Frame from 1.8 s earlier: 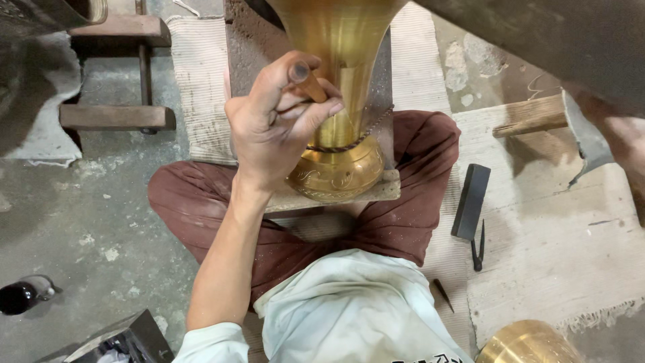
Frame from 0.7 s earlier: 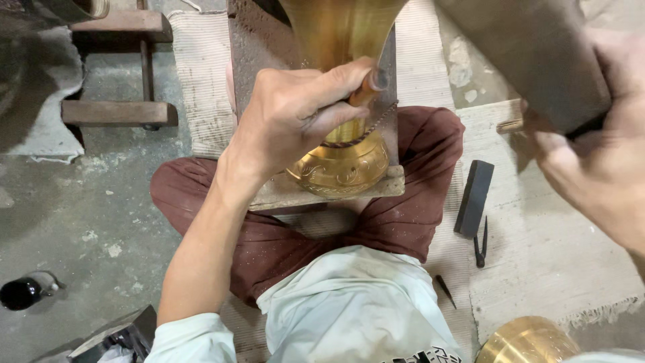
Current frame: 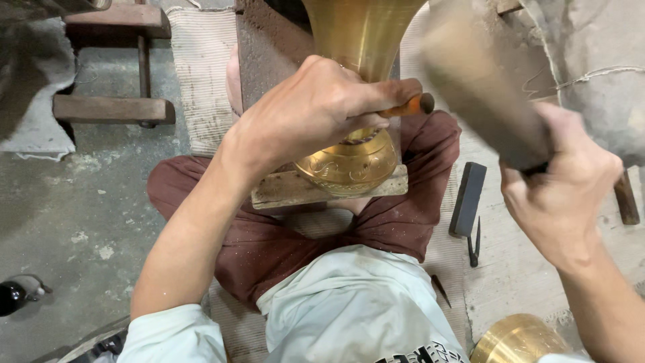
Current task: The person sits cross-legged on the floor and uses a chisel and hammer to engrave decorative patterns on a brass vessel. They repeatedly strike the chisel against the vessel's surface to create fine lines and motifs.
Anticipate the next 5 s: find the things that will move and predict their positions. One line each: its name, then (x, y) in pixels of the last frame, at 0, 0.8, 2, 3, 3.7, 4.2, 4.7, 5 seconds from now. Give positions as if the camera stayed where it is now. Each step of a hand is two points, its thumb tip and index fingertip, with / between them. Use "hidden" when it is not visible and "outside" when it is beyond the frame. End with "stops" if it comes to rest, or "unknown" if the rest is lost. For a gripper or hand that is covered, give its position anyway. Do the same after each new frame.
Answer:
flat wooden mallet stick: (484, 91) (489, 107) (452, 133) (435, 119) (490, 123) (526, 100) (579, 63) (580, 49)
chisel with orange wooden handle: (398, 108) (383, 118) (355, 118) (442, 90) (436, 98) (426, 87) (407, 81) (397, 79)
left hand: (386, 122)/(406, 102) (372, 131)/(399, 109) (351, 133)/(376, 120) (425, 111)/(474, 75) (411, 101)/(459, 82) (414, 106)/(446, 63) (401, 99)/(418, 55) (393, 101)/(396, 68)
right hand: (525, 132)/(534, 116) (509, 145)/(532, 129) (511, 161)/(516, 137) (444, 160)/(462, 131) (508, 146)/(522, 130) (536, 141)/(558, 121) (567, 117)/(582, 99) (573, 99)/(581, 76)

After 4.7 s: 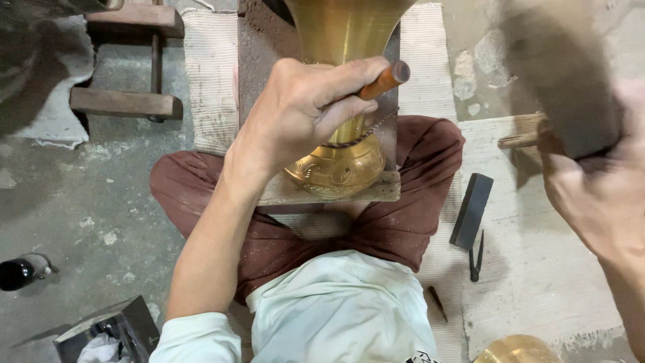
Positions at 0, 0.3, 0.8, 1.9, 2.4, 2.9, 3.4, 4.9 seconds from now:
flat wooden mallet stick: (559, 76) (556, 61) (622, 47) (498, 46) (441, 77) (444, 101) (448, 112) (378, 205)
chisel with orange wooden handle: (376, 87) (369, 84) (340, 93) (328, 107) (332, 121) hidden hidden (353, 138)
left hand: (372, 104)/(384, 61) (366, 106)/(366, 74) (352, 100)/(347, 69) (346, 109)/(337, 103) (338, 115)/(326, 106) (341, 131)/(327, 121) (338, 134)/(328, 131) (351, 129)/(346, 125)
right hand: (547, 130)/(561, 113) (551, 112)/(556, 88) (560, 79)/(557, 46) (566, 70)/(551, 23) (558, 69)/(532, 19) (531, 123)/(528, 59) (542, 120)/(533, 57) (543, 149)/(562, 92)

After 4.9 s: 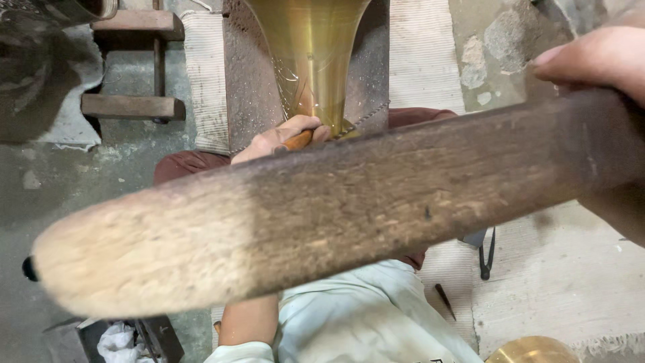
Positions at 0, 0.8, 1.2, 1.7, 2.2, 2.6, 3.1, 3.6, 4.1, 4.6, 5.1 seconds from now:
flat wooden mallet stick: (333, 207) (411, 163) (576, 64) (461, 134) (482, 136) (515, 179) (519, 165) (523, 178) (423, 87) (506, 83) hidden
chisel with orange wooden handle: (298, 140) (305, 144) (143, 188) (201, 329) stops
chisel with orange wooden handle: (218, 329) (218, 329) (205, 328) (187, 327) (169, 326) (212, 127) (236, 73) (272, 70) (295, 78) (330, 99) (286, 95)
left hand: (317, 128)/(315, 124) (325, 135)/(308, 131) (196, 167)/(172, 177) (227, 311)/(209, 306) (181, 306)/(184, 308) (257, 149)/(247, 126) (255, 96)/(277, 52) (306, 106)/(293, 65) (314, 109)/(299, 57) (322, 124)/(331, 89) (305, 115)/(296, 78)
right hand: (505, 146)/(510, 85) (558, 142)/(548, 94) (530, 144)/(541, 127) (426, 188)/(435, 175) (416, 195)/(436, 180) (391, 167)/(433, 159) (384, 163)/(417, 155) (391, 183)/(407, 160) (450, 142)/(467, 114) (558, 146)/(573, 137) (604, 106)/(613, 101)

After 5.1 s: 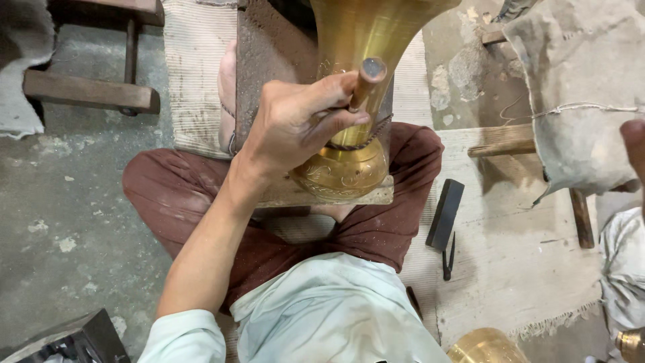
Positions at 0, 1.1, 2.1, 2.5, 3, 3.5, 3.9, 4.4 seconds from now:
flat wooden mallet stick: hidden (399, 18) (455, 67) (520, 109) (509, 152) (505, 155) (467, 109) (451, 82)
chisel with orange wooden handle: (362, 93) (293, 104) (344, 117) (413, 103) (419, 119) (426, 116) (340, 101) hidden
left hand: (367, 114)/(370, 78) (328, 109)/(312, 102) (360, 118)/(349, 110) (392, 123)/(418, 91) (391, 129)/(420, 109) (392, 122)/(409, 104) (358, 112)/(351, 91) (350, 123)/(343, 119)
right hand: (596, 129)/(602, 125) (574, 49)/(581, 26) (578, 73)/(586, 36) (562, 160)/(573, 149) (530, 185)/(560, 178) (515, 194)/(540, 175) (519, 147)/(544, 111) (562, 86)/(573, 37)

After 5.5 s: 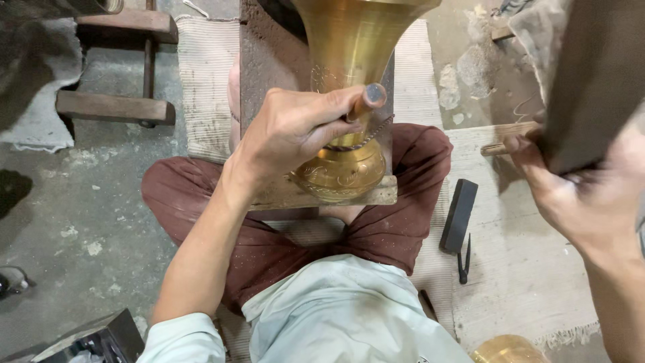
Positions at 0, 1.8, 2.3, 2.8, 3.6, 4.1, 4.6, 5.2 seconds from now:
flat wooden mallet stick: (595, 76) (487, 40) (473, 41) (548, 100) (550, 86) (504, 63) (457, 21) (411, 54)
chisel with orange wooden handle: (360, 107) hidden hidden hidden (426, 84) (381, 80) (327, 82) (325, 117)
right hand: (512, 144)/(533, 136) (407, 121)/(424, 97) (402, 122)/(416, 100) (418, 153)/(437, 141) (483, 144)/(510, 128) (581, 90)/(592, 57) (570, 53)/(551, 8) (542, 23)/outside

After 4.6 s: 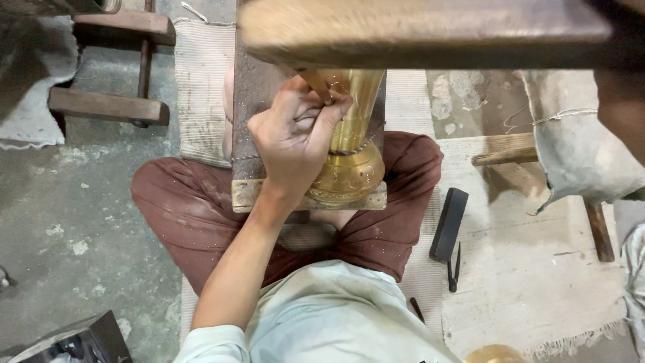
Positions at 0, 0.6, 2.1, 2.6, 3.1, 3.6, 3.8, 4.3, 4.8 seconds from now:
flat wooden mallet stick: (443, 32) (399, 62) (487, 67) (499, 95) (493, 121) (494, 139) (489, 148) (429, 134) (590, 137)
chisel with orange wooden handle: (319, 87) (315, 120) (403, 84) (441, 94) (451, 107) (440, 116) (438, 118) (430, 73) (436, 76)
left hand: (337, 96)/(328, 78) (338, 106)/(321, 94) (409, 98)/(412, 76) (423, 113)/(448, 78) (422, 121)/(457, 97) (395, 107)/(446, 105) (392, 114)/(440, 101) (401, 102)/(436, 56) (406, 97)/(432, 63)
right hand: (549, 66)/(531, 24) (522, 36)/outside (563, 101)/(572, 65) (516, 137)/(538, 112) (484, 160)/(511, 147) (476, 183)/(497, 168) (474, 186)/(499, 170) (443, 175)/(467, 134) (538, 143)/(582, 100)

